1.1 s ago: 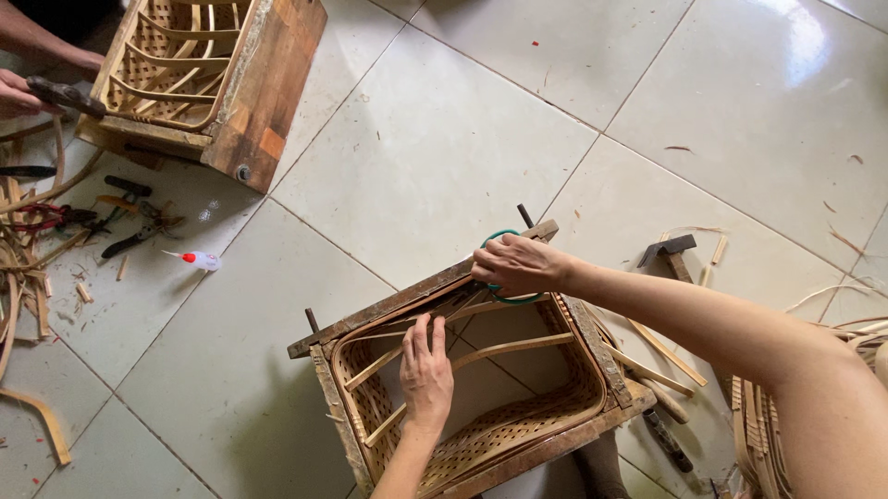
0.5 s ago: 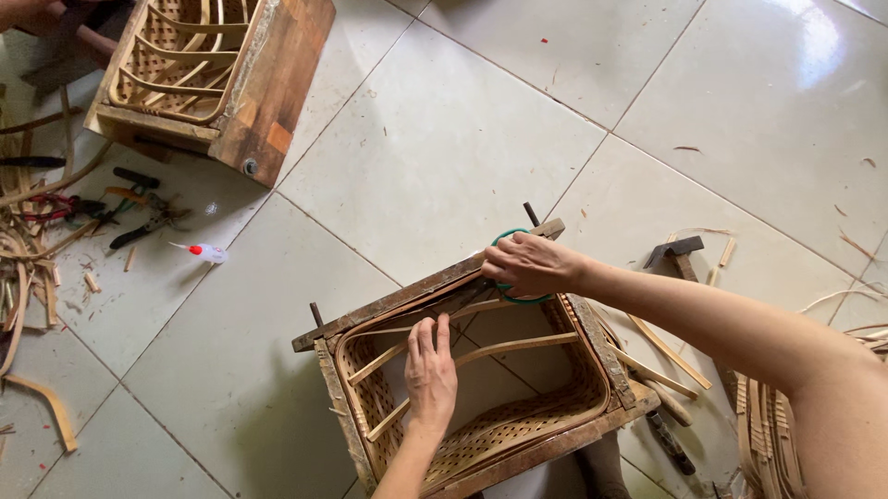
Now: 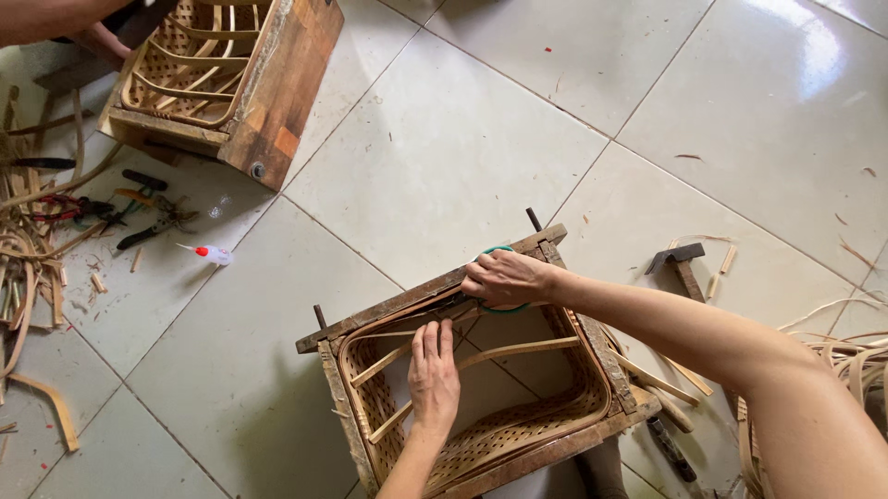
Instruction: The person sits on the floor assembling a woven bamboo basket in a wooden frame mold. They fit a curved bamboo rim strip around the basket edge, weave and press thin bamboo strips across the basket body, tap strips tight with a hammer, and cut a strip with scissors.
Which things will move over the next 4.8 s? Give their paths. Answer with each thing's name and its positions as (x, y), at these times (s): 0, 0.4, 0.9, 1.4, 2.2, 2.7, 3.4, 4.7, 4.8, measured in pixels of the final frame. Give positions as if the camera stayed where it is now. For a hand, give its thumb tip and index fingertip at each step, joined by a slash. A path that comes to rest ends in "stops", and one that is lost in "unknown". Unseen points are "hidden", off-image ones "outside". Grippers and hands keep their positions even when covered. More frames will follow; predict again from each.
green-handled scissors: (479, 295) (472, 300) (465, 302) (470, 298) (465, 299) (467, 306) (445, 310) (441, 325) (448, 324)
left hand: (436, 359)/(442, 318) (439, 358)/(442, 327) (441, 360)/(443, 348) (445, 361)/(446, 352) (447, 365)/(447, 354) (446, 366)/(448, 352) (448, 366)/(448, 360) (448, 368)/(449, 361) (445, 361)/(444, 354)
right hand: (480, 292)/(480, 277) (479, 298)/(474, 275) (473, 305)/(464, 276) (473, 290)/(473, 274) (467, 295)/(466, 275) (473, 308)/(465, 279) (444, 300)/(441, 288) (421, 305)/(429, 293) (431, 307)/(439, 288)

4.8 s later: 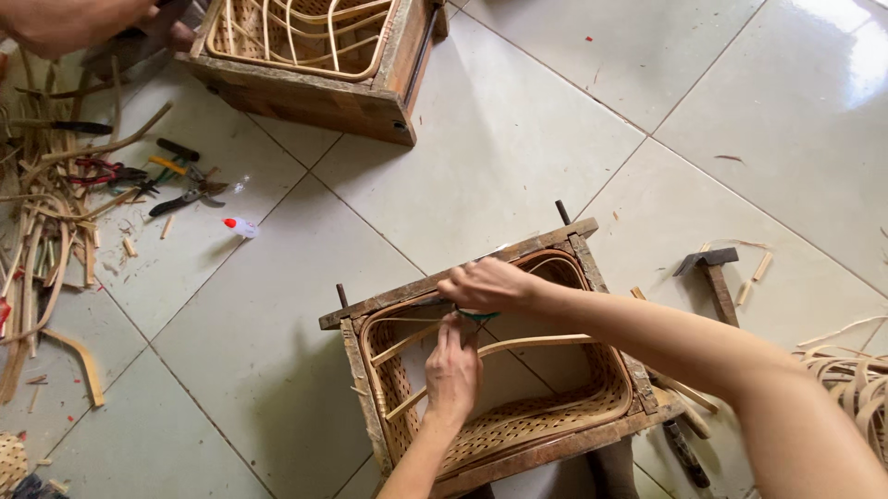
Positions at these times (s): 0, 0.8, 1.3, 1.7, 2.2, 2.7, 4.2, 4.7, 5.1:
green-handled scissors: (469, 313) (666, 272) stops
wooden-handled knife: (692, 420) (692, 420) (665, 393) (647, 375) (708, 400) (499, 301) (491, 269) (528, 254) (544, 249)
left hand: (461, 350)/(462, 343) (429, 341)/(434, 307) (436, 346)/(440, 308) (449, 341)/(456, 302) (455, 319)/(462, 288) (471, 321)/(458, 296) (464, 333)/(463, 299) (466, 336)/(463, 298) (462, 343)/(462, 304)
right hand: (453, 295)/(461, 277) (691, 359)/(695, 350) (654, 380)/(661, 367) (656, 398)/(651, 370) (697, 408)/(695, 396) (450, 303)/(432, 281) (479, 269)/(492, 278) (512, 254)/(522, 255) (525, 251)/(536, 252)

